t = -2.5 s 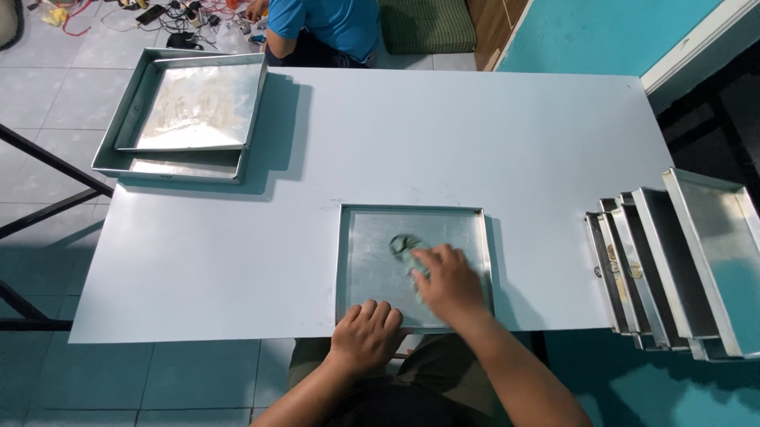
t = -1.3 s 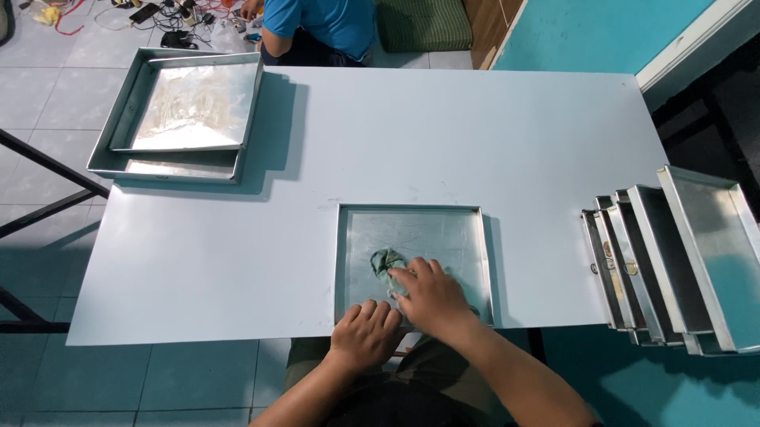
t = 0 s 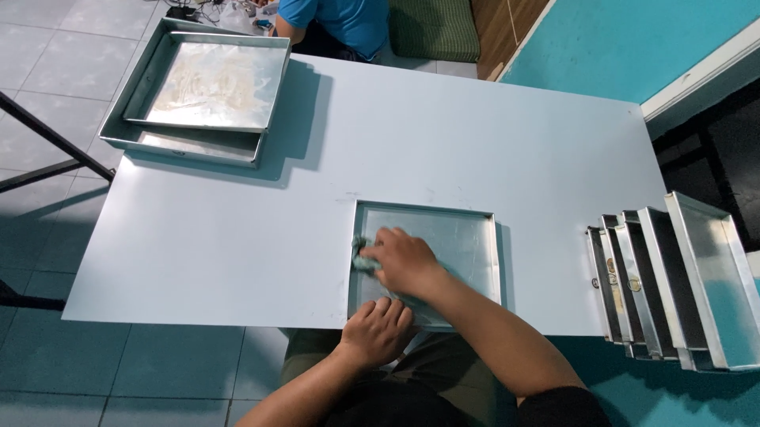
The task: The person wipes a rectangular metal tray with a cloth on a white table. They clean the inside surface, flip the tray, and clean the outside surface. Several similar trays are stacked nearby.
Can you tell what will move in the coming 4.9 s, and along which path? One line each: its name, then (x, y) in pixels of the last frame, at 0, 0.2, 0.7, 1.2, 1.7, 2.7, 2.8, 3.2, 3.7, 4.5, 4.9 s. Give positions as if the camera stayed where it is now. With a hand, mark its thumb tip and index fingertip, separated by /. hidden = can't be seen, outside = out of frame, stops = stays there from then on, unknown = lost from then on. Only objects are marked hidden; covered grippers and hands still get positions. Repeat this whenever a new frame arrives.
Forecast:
green cloth: (370, 257) (376, 230) (376, 252) (407, 232) (431, 242) (459, 242) (460, 243) (444, 277) (445, 253) (441, 272) (456, 268)
right hand: (378, 272)/(363, 255) (378, 222)/(366, 210) (367, 260)/(370, 252) (403, 231)/(404, 223) (427, 242)/(432, 239) (456, 236)/(471, 224) (460, 227)/(471, 211) (438, 285)/(439, 267) (443, 254)/(450, 238) (435, 292)/(438, 248) (465, 301)/(469, 265)

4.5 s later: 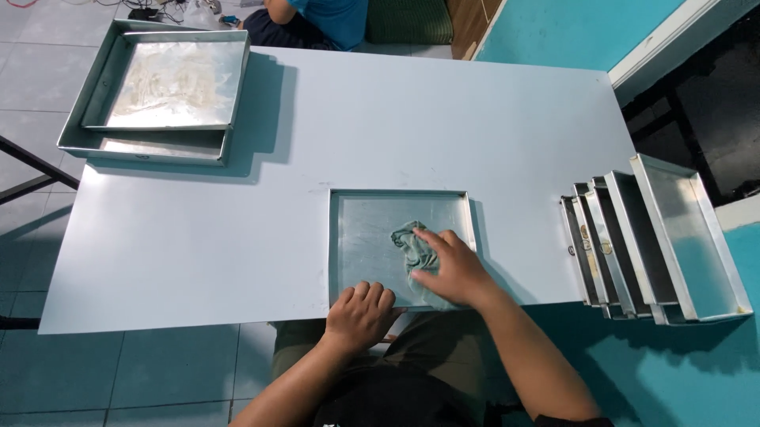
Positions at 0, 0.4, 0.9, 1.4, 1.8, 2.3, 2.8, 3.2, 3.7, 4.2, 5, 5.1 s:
green cloth: (419, 253) (433, 247) (441, 239) (429, 253) (437, 234) (425, 248) (422, 252) (419, 251) (392, 222) (391, 251) (385, 248) (409, 238)
left hand: (405, 308)/(380, 304) (400, 307)/(384, 302) (400, 308)/(385, 302) (406, 309)/(380, 304) (404, 306)/(381, 303) (406, 309)/(381, 304) (402, 309)/(383, 304) (340, 254)/(324, 247) (328, 254)/(328, 240) stops
right hand: (414, 272)/(415, 229) (444, 278)/(445, 243) (454, 240)/(456, 212) (423, 277)/(422, 249) (436, 227)/(433, 206) (439, 247)/(413, 230) (429, 266)/(417, 225) (447, 281)/(416, 271) (379, 230)/(377, 210) (390, 271)/(380, 255) (385, 269)/(365, 246) (406, 257)/(395, 236)

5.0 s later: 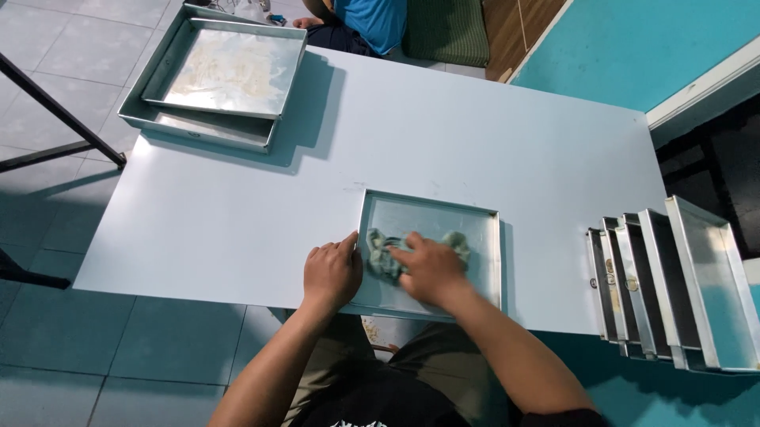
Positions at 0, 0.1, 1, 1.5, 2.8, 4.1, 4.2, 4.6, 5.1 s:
green cloth: (411, 255) (435, 249) (409, 266) (470, 281) (417, 277) (443, 253) (416, 271) (475, 238) (404, 233)
right hand: (408, 275)/(391, 250) (430, 266)/(421, 245) (396, 297)/(372, 294) (473, 304)/(452, 289) (405, 297)/(391, 277) (430, 264)/(428, 255) (398, 290)/(394, 267) (470, 250)/(476, 244) (387, 240)/(388, 224)

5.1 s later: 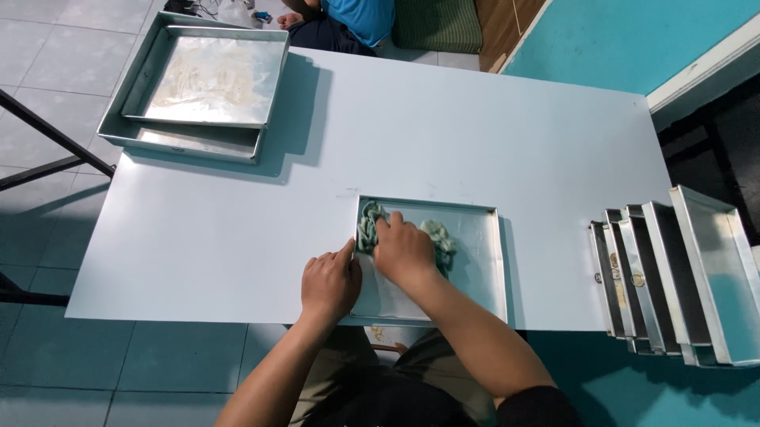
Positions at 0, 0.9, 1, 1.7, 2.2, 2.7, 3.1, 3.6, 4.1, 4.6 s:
shallow rectangular metal tray: (429, 261) (426, 262) (424, 262) (425, 264) (426, 266) (421, 259) (423, 242) (431, 265) (413, 270) (414, 268)
green cloth: (401, 236) (461, 234) (478, 236) (483, 237) (474, 301) (509, 287) (520, 288) (569, 327) (541, 316) (494, 290)
left hand: (352, 261)/(353, 244) (350, 265)/(351, 245) (349, 265)/(351, 247) (350, 265)/(351, 247) (349, 264)/(350, 247) (348, 262)/(346, 244) (342, 251)/(335, 226) (341, 261)/(349, 249) (323, 282)/(344, 266) (410, 335)/(401, 269)
right hand: (384, 244)/(384, 228) (455, 238)/(455, 227) (471, 243)/(476, 238) (479, 242)/(478, 251) (478, 314)/(479, 316) (516, 262)/(506, 256) (526, 268)/(510, 252) (560, 311)/(540, 283) (559, 295)/(543, 281) (494, 285)/(515, 253)

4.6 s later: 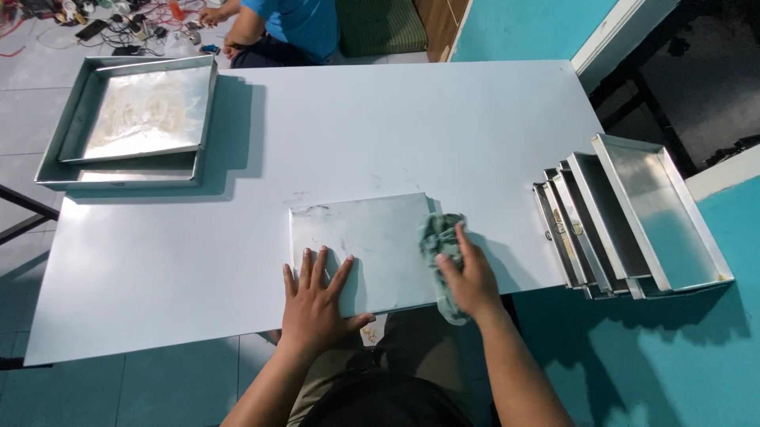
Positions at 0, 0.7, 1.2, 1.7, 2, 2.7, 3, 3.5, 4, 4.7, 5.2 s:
green cloth: (445, 261) (419, 198) (412, 261) (427, 199) (410, 258) (373, 210) (319, 213) (349, 197) (334, 200) (434, 194) (373, 213)
left hand: (372, 319)/(351, 257) (371, 322)/(357, 262) (372, 318)/(358, 262) (369, 321)/(359, 264) (372, 320)/(361, 265) (372, 333)/(357, 265) (374, 328)/(359, 267) stops
right hand: (442, 256)/(460, 223) (391, 209)/(417, 183) (392, 283)/(401, 265) (408, 208)/(421, 191) (390, 277)/(392, 253) (338, 231)/(345, 207) (285, 246)/(283, 221) (320, 205)/(325, 192) (297, 222)/(306, 206) (399, 200)/(416, 187) (340, 230)/(340, 216)

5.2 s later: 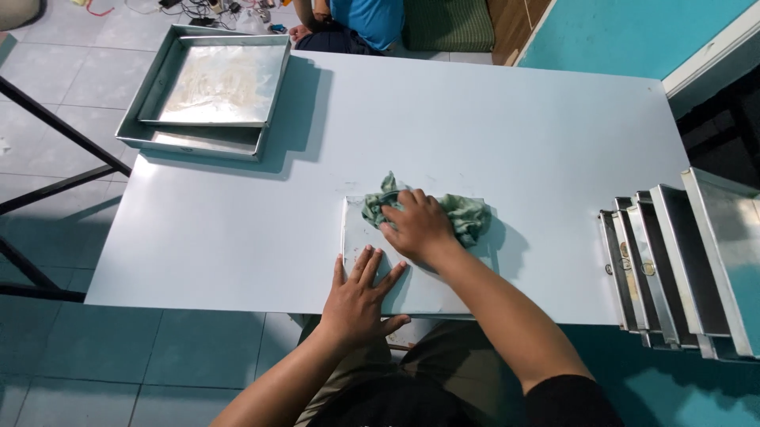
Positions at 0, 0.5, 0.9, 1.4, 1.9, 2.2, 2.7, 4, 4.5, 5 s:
green cloth: (422, 213) (421, 212) (417, 213) (444, 219) (429, 214) (383, 219) (385, 212) (392, 222) (481, 221) (400, 209)
right hand: (386, 225)/(387, 211) (386, 224)/(394, 218) (385, 226)/(388, 219) (411, 231)/(414, 223) (395, 229)/(394, 216) (357, 244)/(340, 233) (358, 234)/(348, 213) (361, 245)/(352, 232) (453, 238)/(453, 224) (357, 221)/(359, 206)

